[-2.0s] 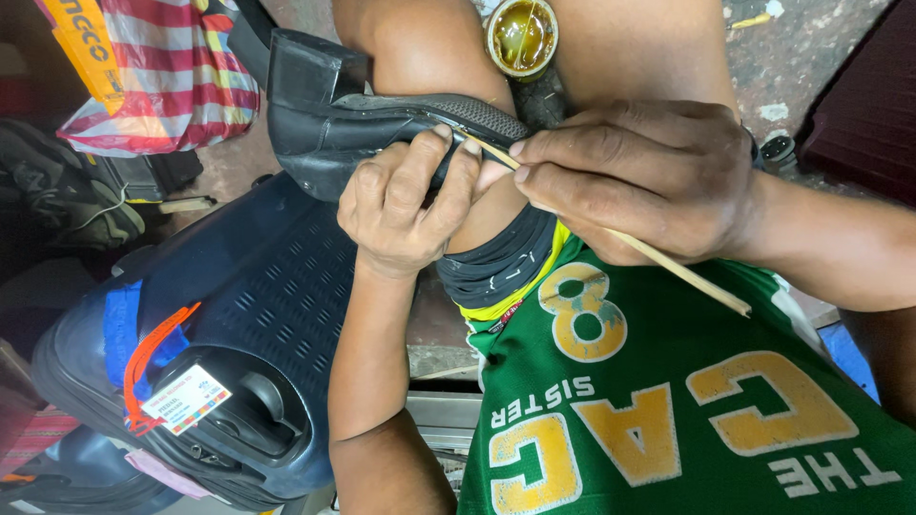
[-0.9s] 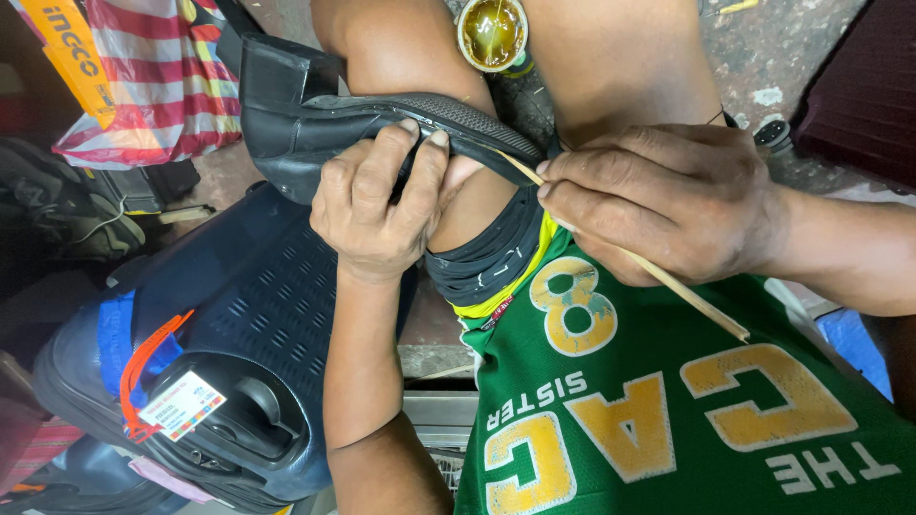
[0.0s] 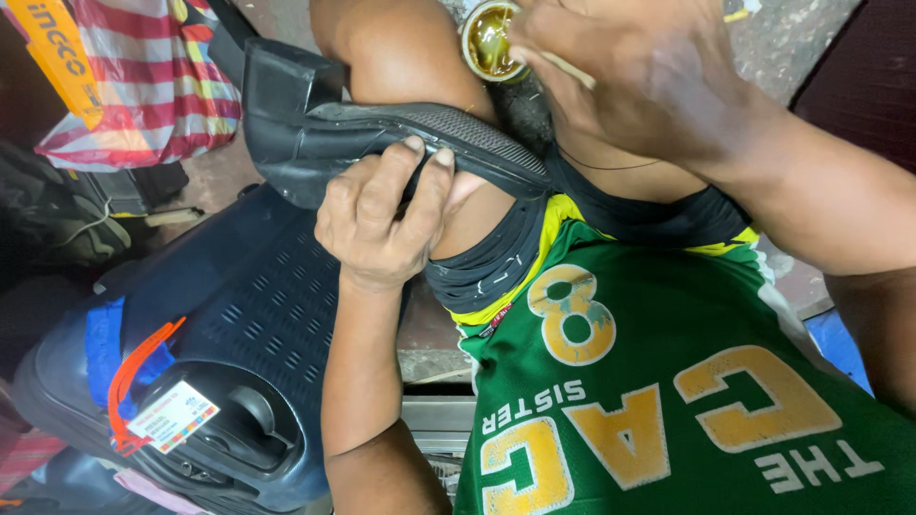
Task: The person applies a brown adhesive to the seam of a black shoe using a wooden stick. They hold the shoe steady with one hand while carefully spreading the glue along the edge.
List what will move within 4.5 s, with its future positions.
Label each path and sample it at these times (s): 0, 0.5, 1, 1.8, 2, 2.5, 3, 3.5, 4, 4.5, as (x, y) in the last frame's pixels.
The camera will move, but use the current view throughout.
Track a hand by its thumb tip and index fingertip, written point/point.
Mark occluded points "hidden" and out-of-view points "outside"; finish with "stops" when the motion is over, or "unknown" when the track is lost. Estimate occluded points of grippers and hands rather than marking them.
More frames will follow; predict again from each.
thin wooden stick: (548, 59) (547, 18) (712, 126) (574, 218) (597, 232) (600, 222) (593, 245) (624, 251) (569, 61) (572, 16)
right hand: (561, 69)/(554, 52) (553, 50)/(556, 36) (606, 152)/(609, 134) (496, 182)/(499, 179) (528, 192)/(526, 187) (518, 181)/(520, 180) (524, 194)/(521, 189) (568, 209)/(563, 201) (546, 61)/(529, 44) (578, 51)/(577, 33)

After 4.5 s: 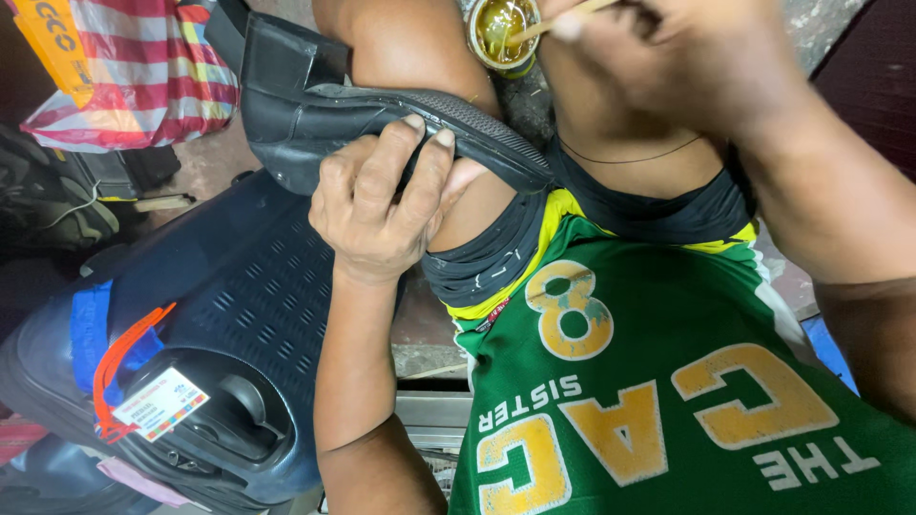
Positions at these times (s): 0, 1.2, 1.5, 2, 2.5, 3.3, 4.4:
thin wooden stick: (587, 9) (584, 222) (618, 252) (632, 238) (641, 235) (593, 231) (692, 122)
right hand: (592, 44)/(591, 27) (525, 176)/(522, 174) (553, 202)/(549, 196) (562, 198)/(559, 186) (554, 193)/(557, 187) (523, 188)/(510, 175) (623, 101)/(615, 88)

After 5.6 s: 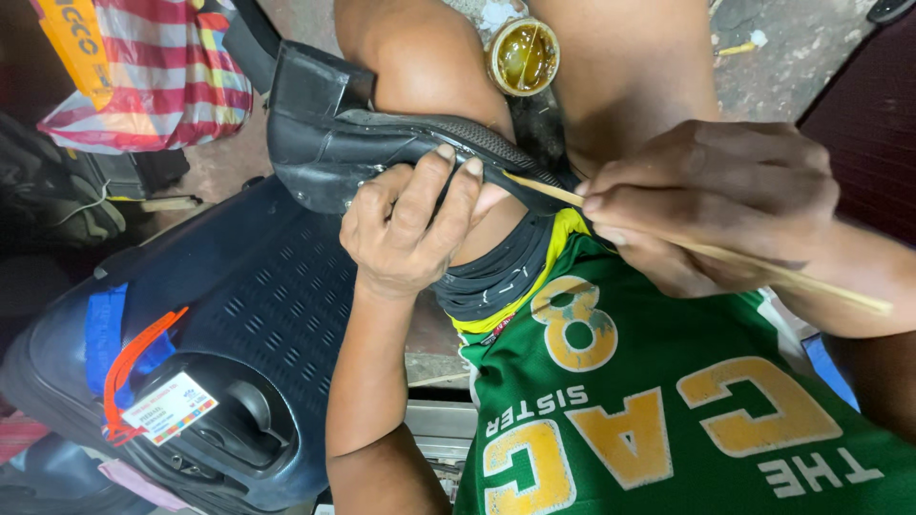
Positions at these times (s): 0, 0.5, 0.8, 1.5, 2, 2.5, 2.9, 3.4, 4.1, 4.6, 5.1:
black heeled shoe: (394, 143) (394, 141) (394, 141) (395, 134) (401, 134) (418, 136) (435, 133) (432, 135) (415, 138) (414, 137) (430, 128)
thin wooden stick: (694, 245) (662, 250) (654, 240) (653, 263) (664, 266) (732, 244) (645, 90) (715, 87) (665, 233) (662, 241) (702, 230)
left hand: (491, 173)/(475, 163) (495, 173)/(471, 160) (493, 175)/(472, 163) (489, 167)/(467, 152) (491, 162)/(477, 145) (495, 176)/(462, 142) (500, 174)/(454, 146) (493, 170)/(439, 137) (492, 162)/(444, 131) (492, 156)/(445, 126) (496, 153)/(448, 111)
right hand: (621, 239)/(608, 197) (567, 212)/(573, 202) (555, 211)/(558, 199) (587, 216)/(585, 208) (607, 229)/(613, 219) (625, 223)/(629, 208) (628, 99)/(619, 79) (676, 139)/(663, 108) (600, 193)/(603, 197) (594, 200)/(596, 197) (618, 195)/(625, 192)

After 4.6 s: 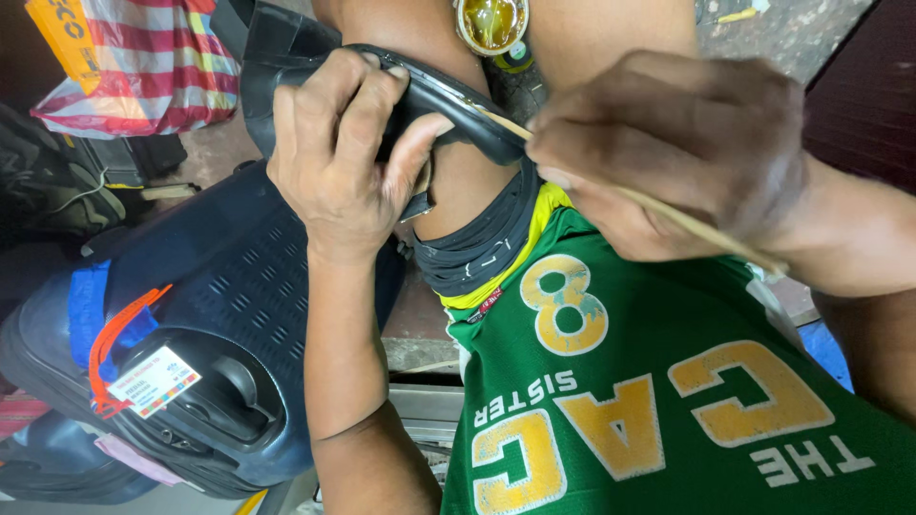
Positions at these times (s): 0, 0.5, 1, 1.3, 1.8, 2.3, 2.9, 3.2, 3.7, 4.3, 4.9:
black heeled shoe: (365, 92) (380, 80) (387, 83) (390, 89) (388, 87) (387, 84) (368, 99) stops
thin wooden stick: (624, 192) (669, 180) (641, 174) (619, 229) (613, 233) (695, 182) (527, 12) outside (659, 201) (618, 213) (582, 210)
left hand: (453, 114)/(395, 77) (457, 110)/(396, 59) (523, 162)/(429, 58) (515, 140)/(421, 60) (507, 136)/(411, 61) (505, 144)/(391, 64) (519, 155)/(411, 126) (521, 152)/(421, 122) (520, 149)/(424, 116) stops
right hand: (554, 152)/(551, 145) (581, 147)/(584, 139) (561, 153)/(559, 137) (547, 192)/(551, 173) (559, 198)/(567, 188) (609, 155)/(612, 123) (526, 28)/(524, 18) (627, 18)/(614, 13) (561, 170)/(572, 161) (548, 175)/(549, 173) (519, 175)/(522, 167)

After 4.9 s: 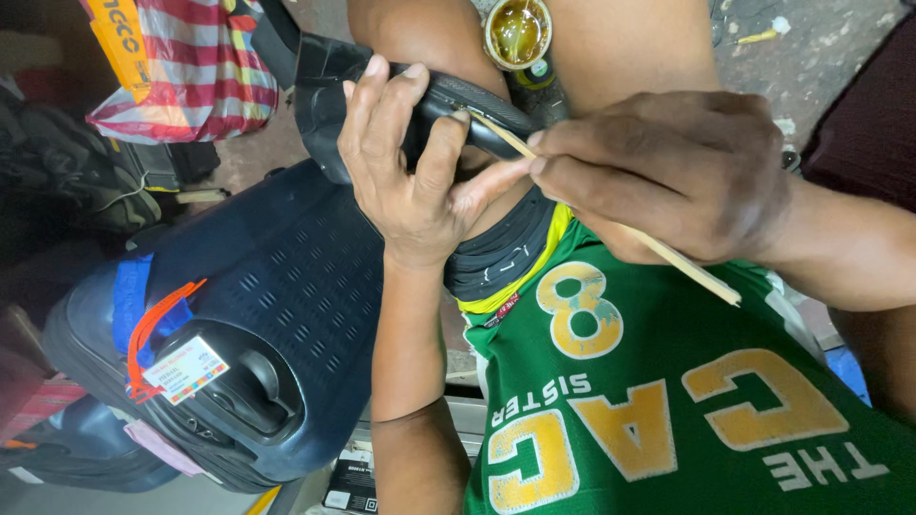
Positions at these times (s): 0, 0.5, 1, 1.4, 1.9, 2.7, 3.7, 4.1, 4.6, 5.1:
black heeled shoe: (398, 109) (400, 108) (399, 109) (393, 117) (398, 122) (396, 116) (394, 104) (394, 116) (390, 120) (383, 122)
thin wooden stick: (604, 212) (687, 240) (537, 26) (707, 173) (647, 214) (631, 221) (723, 219) (555, 56) (663, 199) (574, 213)
left hand: (543, 159)/(459, 121) (542, 147)/(453, 111) (562, 150)/(458, 107) (559, 146)/(449, 103) (554, 154)/(455, 115) (540, 157)/(448, 122) (538, 153)/(438, 116) (556, 154)/(457, 124) (550, 167)/(462, 141) (533, 178)/(468, 147)
right hand: (544, 179)/(548, 171) (607, 161)/(604, 154) (532, 44)/(544, 33) (625, 155)/(630, 141) (565, 172)/(568, 172) (581, 185)/(579, 187) (614, 166)/(611, 152) (555, 61)/(549, 44) (580, 170)/(587, 168) (527, 175)/(520, 173)

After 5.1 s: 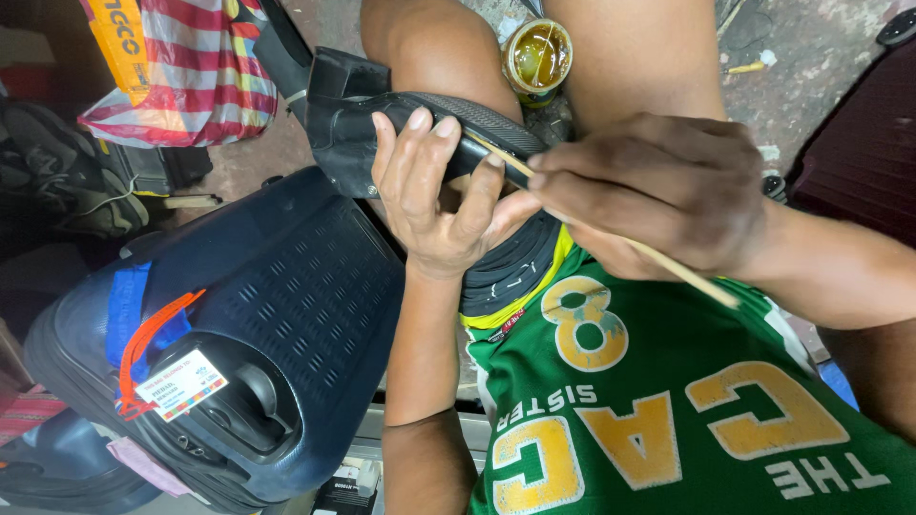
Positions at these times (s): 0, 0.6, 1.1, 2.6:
black heeled shoe: (414, 132) (412, 128) (415, 131) (426, 150)
thin wooden stick: (601, 225) (625, 227) (616, 222) (568, 159)
right hand: (556, 188)/(552, 185) (562, 192)/(561, 180) (555, 187)/(559, 180) (533, 205)/(539, 143)

